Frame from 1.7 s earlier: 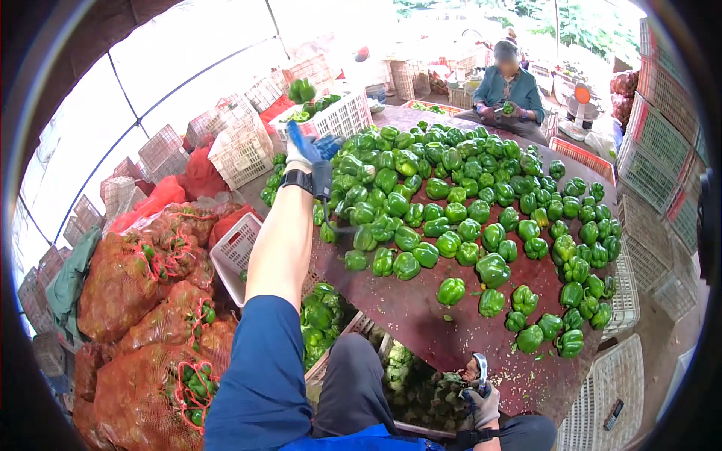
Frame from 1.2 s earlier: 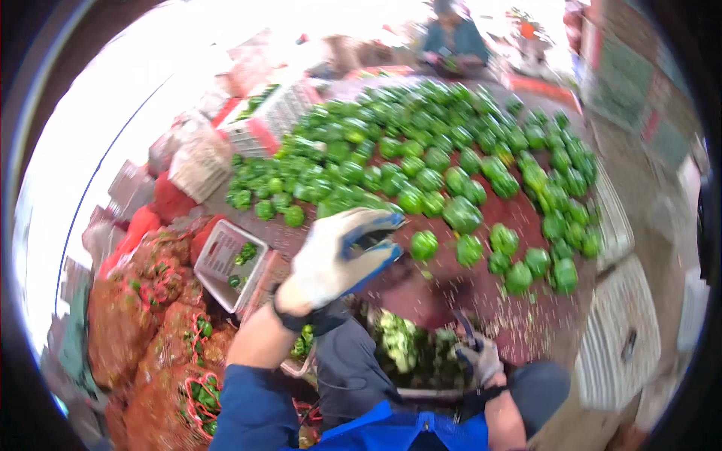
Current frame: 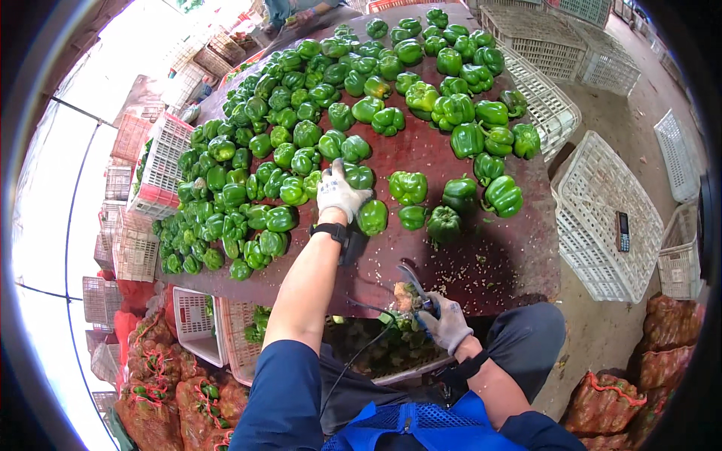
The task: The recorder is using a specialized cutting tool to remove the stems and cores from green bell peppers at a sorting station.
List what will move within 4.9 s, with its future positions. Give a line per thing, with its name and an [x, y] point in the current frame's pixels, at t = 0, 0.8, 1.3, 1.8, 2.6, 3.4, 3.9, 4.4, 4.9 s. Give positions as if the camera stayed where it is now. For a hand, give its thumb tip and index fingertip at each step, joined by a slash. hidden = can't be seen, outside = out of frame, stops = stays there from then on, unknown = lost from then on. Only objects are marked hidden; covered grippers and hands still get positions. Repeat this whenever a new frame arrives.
curved-blade knife: [415, 286] [427, 272] [421, 273] [410, 298] [416, 299] [431, 282] [442, 273] [448, 269] [447, 268]
large green bell pepper: [358, 177] [398, 278] [398, 280] [392, 274] [392, 276] [403, 303] [402, 305] [414, 286] [413, 285]
left hand: [367, 194]/[334, 160] [386, 288]/[386, 262] [400, 299]/[379, 270] [388, 283]/[374, 268] [384, 272]/[382, 262] [402, 312]/[397, 291] [378, 310]/[388, 289] [414, 314]/[412, 278] [416, 311]/[408, 273]
right hand: [419, 314]/[424, 299] [425, 300]/[428, 289] [419, 300]/[423, 289] [406, 315]/[414, 306] [421, 324]/[427, 316] [412, 323]/[414, 291] [428, 309]/[422, 288] [429, 294]/[427, 275] [430, 291]/[427, 273]

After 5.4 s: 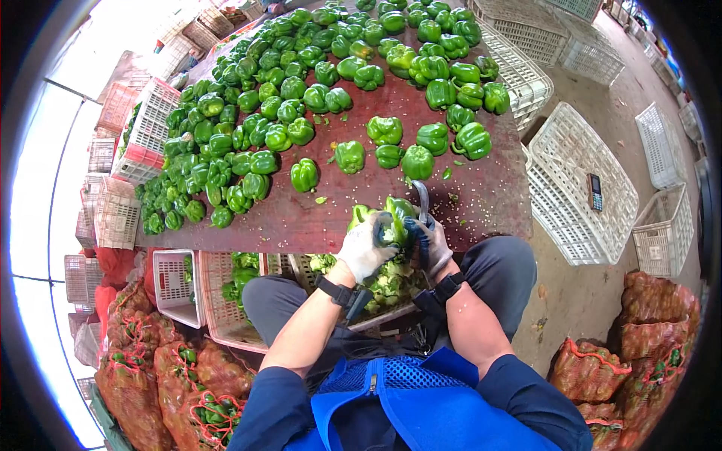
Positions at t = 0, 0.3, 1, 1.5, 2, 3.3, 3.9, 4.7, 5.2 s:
curved-blade knife: [423, 203] [421, 203] [427, 201] [426, 201] [414, 205] [412, 212] [415, 212] [416, 201] [419, 202]
large green bell pepper: [387, 221] [388, 220] [388, 216] [384, 219] [365, 220] [372, 225] [375, 225] [375, 226] [339, 234]
left hand: [394, 249]/[389, 218] [395, 245]/[392, 218] [395, 239]/[389, 223] [377, 263]/[370, 232] [367, 242]/[361, 215] [369, 245]/[364, 228] [374, 242]/[369, 229] [360, 220]/[371, 215] [341, 219]/[359, 210]
right hand: [408, 221]/[402, 209] [405, 221]/[398, 208] [407, 219]/[404, 208] [406, 217]/[406, 207] [391, 222]/[399, 208] [392, 232]/[393, 224] [394, 231]/[396, 222] [400, 216]/[403, 203] [403, 218]/[405, 206]

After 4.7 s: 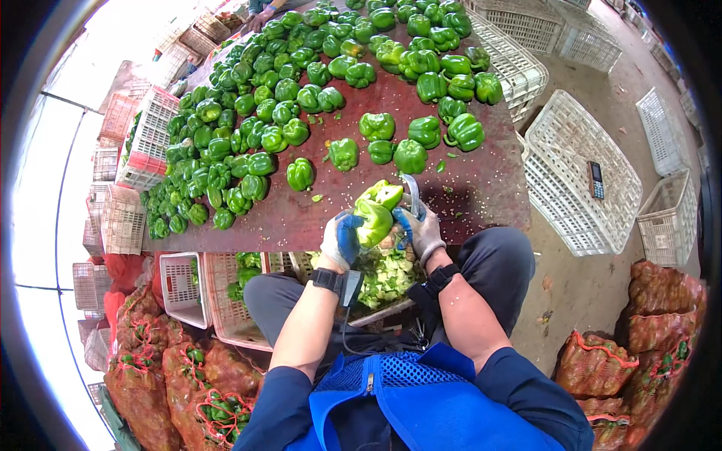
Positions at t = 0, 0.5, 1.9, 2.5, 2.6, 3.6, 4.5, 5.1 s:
curved-blade knife: [413, 196] [416, 197] [417, 196] [422, 194] [419, 193] [384, 192] [400, 239] [442, 182]
large green bell pepper: [372, 222] [337, 230] [336, 227] [185, 184] [144, 174] hidden hidden hidden
green bell pepper half: [385, 195] [384, 200] [385, 198] [388, 200] [384, 201] [357, 220] hidden hidden
left hand: [358, 216]/[368, 211] [339, 216]/[356, 207] [323, 210]/[345, 189] [181, 203]/[193, 184] [138, 195]/[153, 174] [361, 219]/[364, 210] [211, 268]/[216, 259] [419, 171]/[400, 136]
right hand: [397, 211]/[400, 198] [401, 213]/[403, 202] [403, 210]/[406, 204] [411, 208]/[411, 204] [408, 208]/[409, 204] [373, 221]/[374, 210] [402, 269]/[406, 246] [441, 198]/[440, 187]

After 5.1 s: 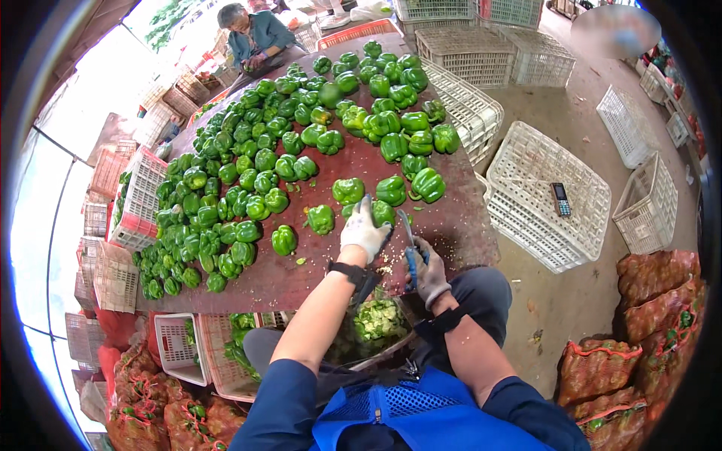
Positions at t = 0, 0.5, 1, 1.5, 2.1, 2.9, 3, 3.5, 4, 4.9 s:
curved-blade knife: [408, 233] [401, 241] [385, 249] [383, 261] [385, 250] [390, 244] [394, 242] [406, 238] [385, 247] [366, 261]
green bell pepper: [381, 214] [379, 255] [371, 262] [367, 258] [374, 272] [372, 280] [372, 279] [374, 272] [369, 263] [354, 272]
left hand: [387, 227]/[367, 197] [381, 253]/[383, 249] [378, 276]/[356, 252] [367, 258]/[361, 257] [369, 275]/[374, 271] [358, 291]/[370, 278] [356, 291]/[369, 275] [352, 285]/[366, 266] [381, 296]/[381, 279] [364, 304]/[363, 289]
right hand: [409, 249]/[408, 238] [399, 259]/[402, 248] [389, 264]/[384, 260] [383, 268]/[382, 255] [378, 277]/[378, 261] [387, 274]/[381, 271] [392, 270]/[383, 269] [406, 255]/[394, 259] [387, 269]/[381, 272] [368, 283]/[367, 284]

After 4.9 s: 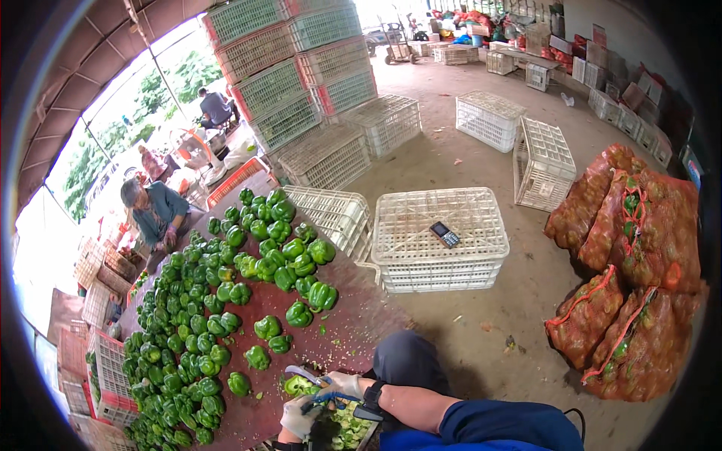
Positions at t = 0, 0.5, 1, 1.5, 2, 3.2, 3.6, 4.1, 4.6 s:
curved-blade knife: [307, 375] [308, 374] [330, 351] [313, 363] [313, 362] [329, 336] [321, 349] [315, 375] [315, 371]
green bell pepper: [300, 388] [303, 389] [309, 376] [299, 389] [319, 385] [330, 365] [254, 417] hidden hidden
left hand: [322, 408]/[315, 397] [310, 409]/[310, 406] [318, 385]/[297, 379] [307, 398]/[291, 384] [328, 402]/[312, 387] [328, 364]/[324, 358] [253, 416]/[243, 408] [234, 429]/[226, 427] [260, 384]/[243, 380]
right hand: [317, 391]/[318, 393] [323, 397]/[319, 387] [330, 372]/[328, 360] [322, 380]/[320, 378] [319, 385]/[317, 381] [335, 357]/[330, 358] [331, 368]/[327, 364] [326, 391]/[325, 388] [325, 383]/[324, 380]

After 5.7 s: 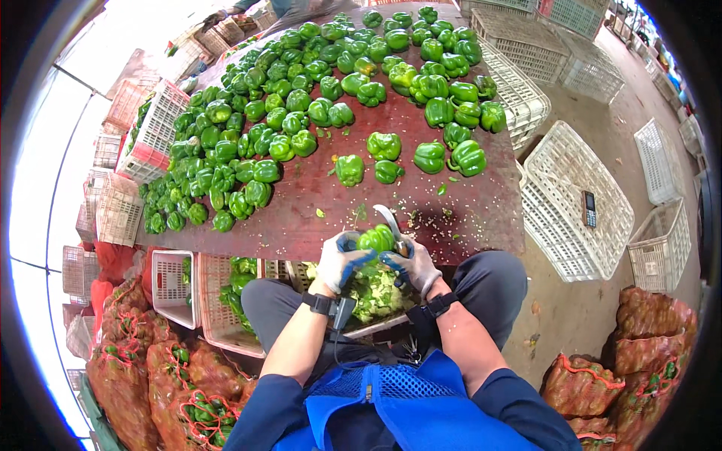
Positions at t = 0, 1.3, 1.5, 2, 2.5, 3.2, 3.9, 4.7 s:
green bell pepper: [377, 240] [378, 267] [372, 266] [377, 267] [302, 250] hidden hidden hidden
green bell pepper: [350, 169] [350, 169] [350, 169] [350, 169] [350, 169] [350, 169] [380, 227] [384, 241]
left hand: [371, 252]/[367, 241] [378, 268]/[381, 241] [364, 259]/[375, 242] [377, 271]/[373, 248] [300, 249]/[300, 231] [327, 173]/[315, 161] [384, 242]/[369, 214] [378, 248]/[371, 226]
right hand: [387, 251]/[389, 237] [386, 269]/[385, 241] [388, 267]/[387, 241] [395, 264]/[394, 250] [392, 263]/[393, 251] [396, 244]/[395, 241] [399, 241]/[394, 230] [385, 254]/[387, 239]

